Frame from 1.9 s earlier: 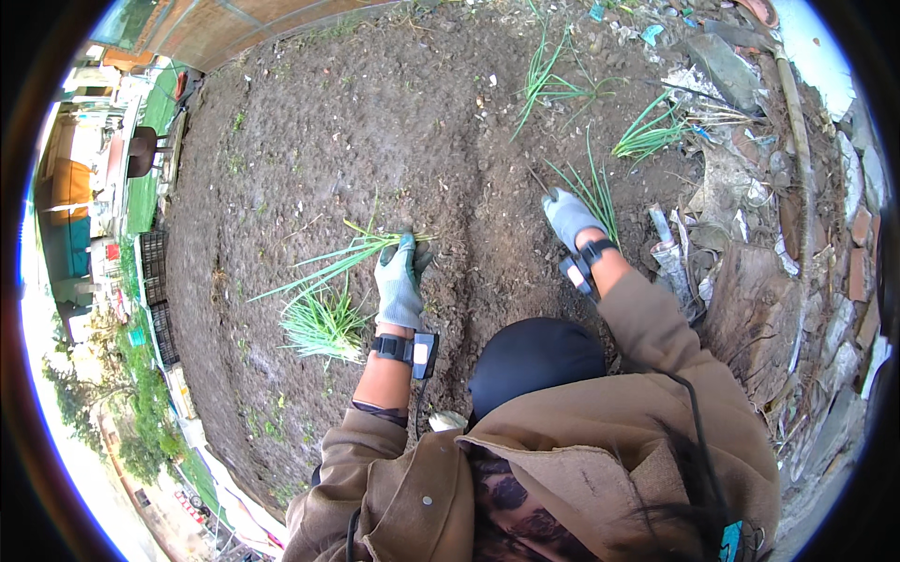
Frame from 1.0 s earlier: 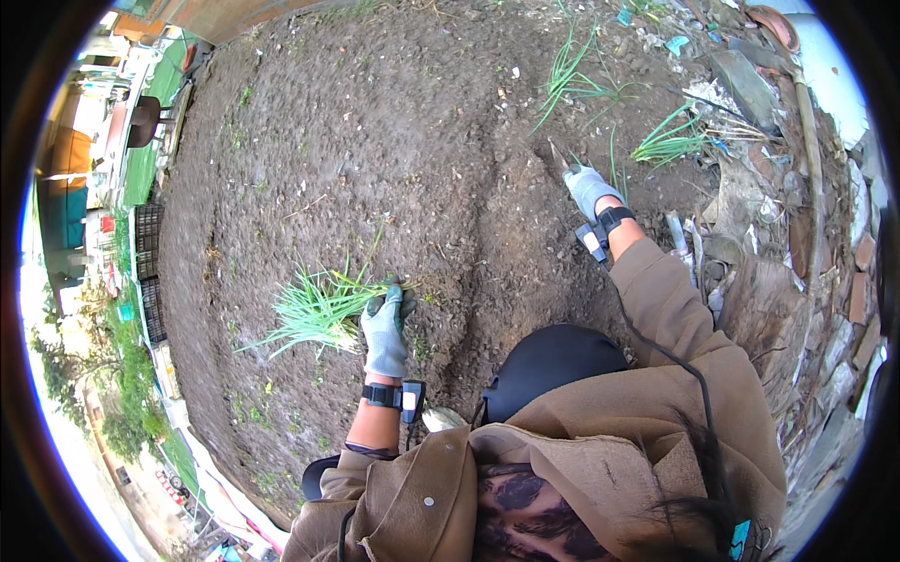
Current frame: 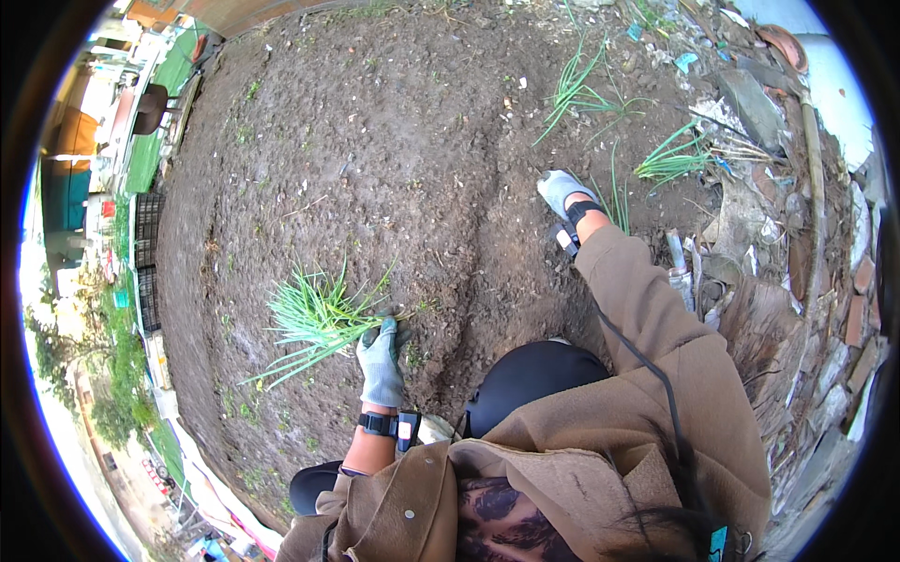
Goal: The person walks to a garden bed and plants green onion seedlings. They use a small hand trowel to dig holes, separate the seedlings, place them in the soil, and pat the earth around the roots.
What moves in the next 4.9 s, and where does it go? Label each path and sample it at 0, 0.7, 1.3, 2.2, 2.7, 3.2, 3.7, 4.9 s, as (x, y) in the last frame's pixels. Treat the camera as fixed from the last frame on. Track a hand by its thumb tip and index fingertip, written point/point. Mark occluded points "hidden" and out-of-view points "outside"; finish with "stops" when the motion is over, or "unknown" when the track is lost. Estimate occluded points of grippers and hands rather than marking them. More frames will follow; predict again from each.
small bunch of green onion seedlings: (328, 344) (331, 345) (327, 351) (318, 373) (321, 378) (322, 377) (318, 368) (388, 165)
wooden-handled metal hand trowel: (548, 181) (543, 185) (537, 163) (494, 123) (497, 132) (510, 144) (514, 161) (512, 172)
left hand: (387, 320)/(387, 311) (396, 315)/(397, 306) (384, 322)/(385, 314) (373, 342)/(373, 332) (377, 346)/(379, 338) (380, 345)/(381, 335) (379, 338)/(381, 329) (461, 157)/(459, 155)
right hand: (541, 184)/(545, 185) (543, 198)/(544, 185) (534, 171)/(539, 166) (484, 127)/(489, 124) (486, 133)/(492, 130) (506, 149)/(509, 152) (514, 166)/(518, 168) (514, 177)/(519, 171)

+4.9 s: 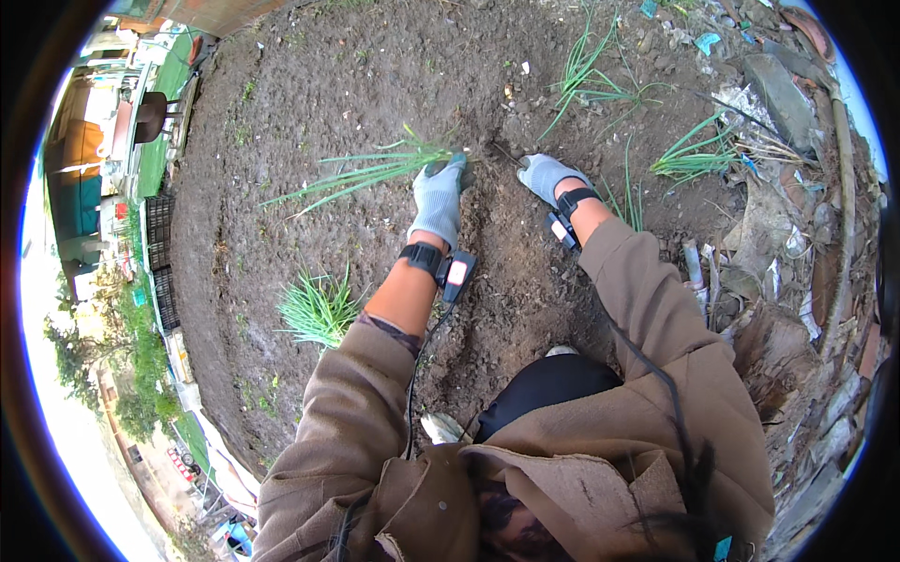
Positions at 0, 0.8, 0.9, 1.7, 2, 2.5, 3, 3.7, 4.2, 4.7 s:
small bunch of green onion seedlings: (380, 170) (398, 179) (401, 177) (387, 180) (378, 189) (406, 164) (442, 138) (423, 144) (451, 119) (462, 138)
wooden-handled metal hand trowel: (519, 164) (524, 162) (522, 153) (532, 176) (524, 162) (511, 222) (530, 258) stops
left hand: (458, 156)/(456, 154) (467, 161)/(463, 157) (467, 163)/(463, 159) (450, 160)/(447, 155) (445, 167)/(442, 161) (476, 157)/(474, 154) (497, 154)/(496, 154) (485, 156)/(484, 154) (498, 154)/(497, 149) (503, 166)/(493, 162)
right hand: (519, 172)/(526, 164) (533, 164)/(534, 162) (531, 150)/(533, 150) (533, 191)/(532, 180) (533, 177)/(528, 169) (522, 231)/(520, 220) (528, 170)/(522, 160) (519, 174)/(512, 170) (519, 195)/(523, 181) (515, 162)/(514, 154)

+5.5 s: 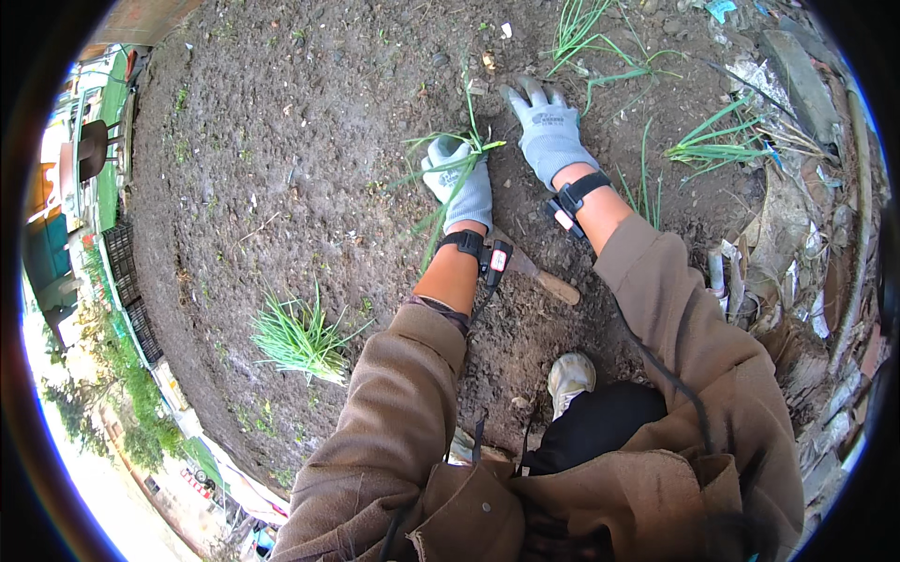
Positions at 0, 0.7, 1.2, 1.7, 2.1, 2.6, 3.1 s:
small bunch of green onion seedlings: (457, 155) (418, 146) stops
left hand: (482, 149)/(471, 147) (487, 154)/(463, 135) (481, 205)/(432, 156) (488, 176)/(477, 138) (491, 169)/(474, 136) (459, 247)/(427, 207) (453, 320)/(454, 305)
right hand: (533, 120)/(506, 84) (515, 169)/(502, 123) (506, 181)/(527, 110) (504, 172)/(502, 124) (511, 154)/(502, 126) (518, 183)/(512, 132) (640, 274)/(654, 267)

